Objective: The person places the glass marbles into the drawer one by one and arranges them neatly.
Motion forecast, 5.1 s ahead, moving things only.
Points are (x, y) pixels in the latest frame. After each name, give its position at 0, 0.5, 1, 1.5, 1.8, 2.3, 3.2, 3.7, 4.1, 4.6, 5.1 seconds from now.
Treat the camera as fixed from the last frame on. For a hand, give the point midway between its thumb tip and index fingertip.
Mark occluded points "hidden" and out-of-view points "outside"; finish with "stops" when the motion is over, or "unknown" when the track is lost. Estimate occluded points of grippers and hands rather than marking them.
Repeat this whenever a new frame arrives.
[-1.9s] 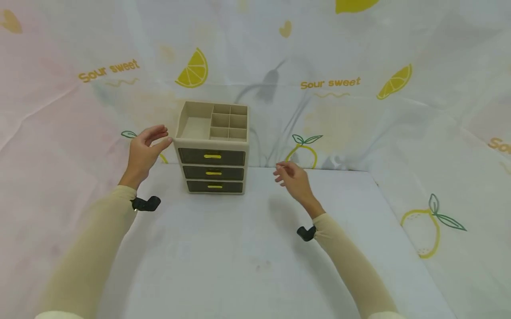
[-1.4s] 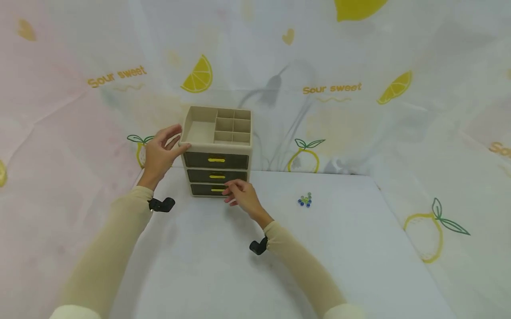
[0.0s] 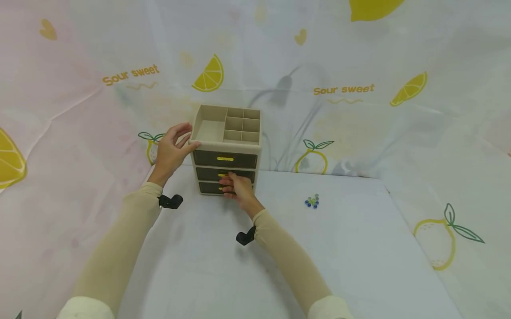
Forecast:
translucent gray drawer with yellow handle: (224, 175) (224, 177) (225, 180) (224, 183) (223, 186) (222, 191) (222, 197) stops
right hand: (220, 176) (219, 178) (220, 184) (219, 189) (217, 193) (215, 200) (216, 209) (216, 209) (221, 216) (255, 214) (299, 189)

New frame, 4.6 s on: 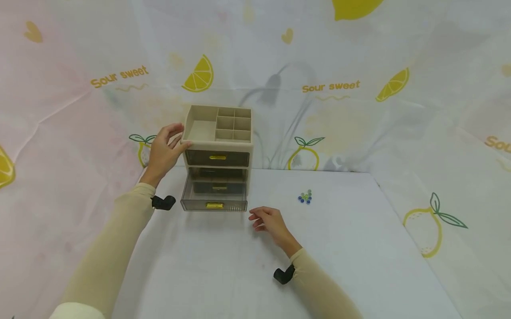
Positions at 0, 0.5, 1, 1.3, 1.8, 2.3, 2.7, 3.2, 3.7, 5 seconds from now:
clear glass marble: (310, 191) (310, 191) (310, 191) (310, 191) (308, 191) (307, 191) (308, 189) (305, 179) (288, 170) (222, 178)
right hand: (249, 212) (292, 185) (306, 183) (307, 186) (307, 189) (305, 190) (306, 187) (302, 176) (285, 168) (218, 179)

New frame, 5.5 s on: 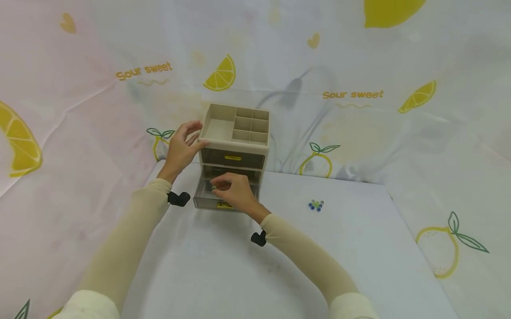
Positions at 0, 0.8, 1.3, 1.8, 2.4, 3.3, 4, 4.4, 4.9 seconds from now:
clear glass marble: (212, 186) (204, 193) (201, 196) (201, 197) hidden hidden hidden hidden hidden
right hand: (207, 187) (198, 194) (196, 199) (197, 199) (197, 200) (228, 176) (293, 174) (311, 187) (320, 198)

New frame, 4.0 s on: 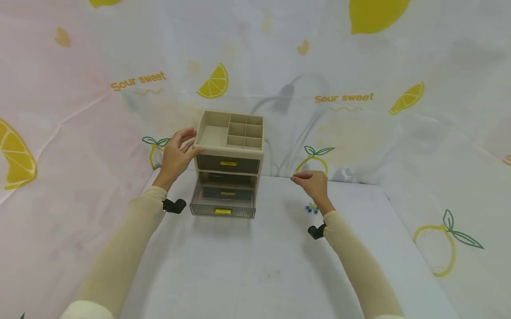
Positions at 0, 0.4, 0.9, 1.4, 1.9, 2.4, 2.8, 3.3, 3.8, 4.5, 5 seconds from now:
clear glass marble: (318, 205) (318, 205) (318, 205) (318, 205) (318, 205) (318, 205) (318, 204) (319, 202) (308, 189) (279, 180) (257, 177)
right hand: (288, 178) (306, 189) (316, 200) (315, 203) (316, 203) (316, 203) (316, 203) (317, 201) (305, 187) (276, 178) (253, 178)

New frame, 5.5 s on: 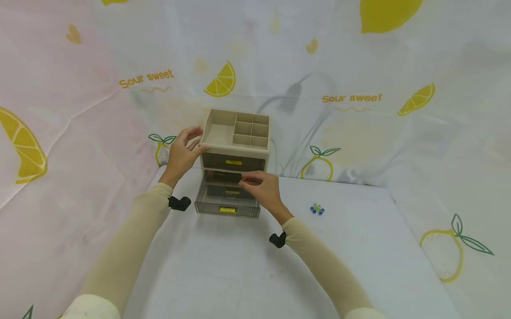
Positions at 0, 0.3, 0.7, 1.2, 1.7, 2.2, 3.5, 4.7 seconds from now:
clear glass marble: (240, 183) (231, 184) (227, 185) (216, 193) (210, 198) (206, 199) (206, 200) hidden
right hand: (237, 181) (227, 182) (223, 182) (210, 193) (206, 200) (202, 202) (200, 202) (216, 186)

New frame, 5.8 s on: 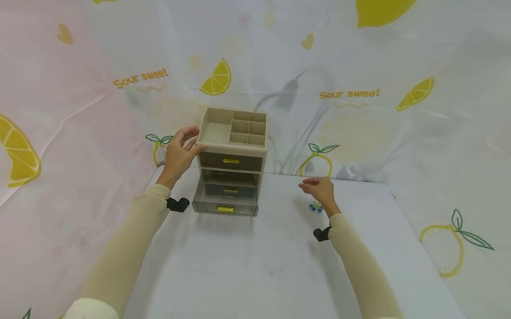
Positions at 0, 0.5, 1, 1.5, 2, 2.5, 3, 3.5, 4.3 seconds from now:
clear glass marble: (321, 207) (321, 207) (321, 207) (322, 206) (322, 206) (321, 207) (323, 206) (322, 201) (305, 188)
right hand: (297, 183) (315, 195) (320, 202) (319, 204) (319, 204) (319, 205) (321, 204) (319, 200) (302, 187)

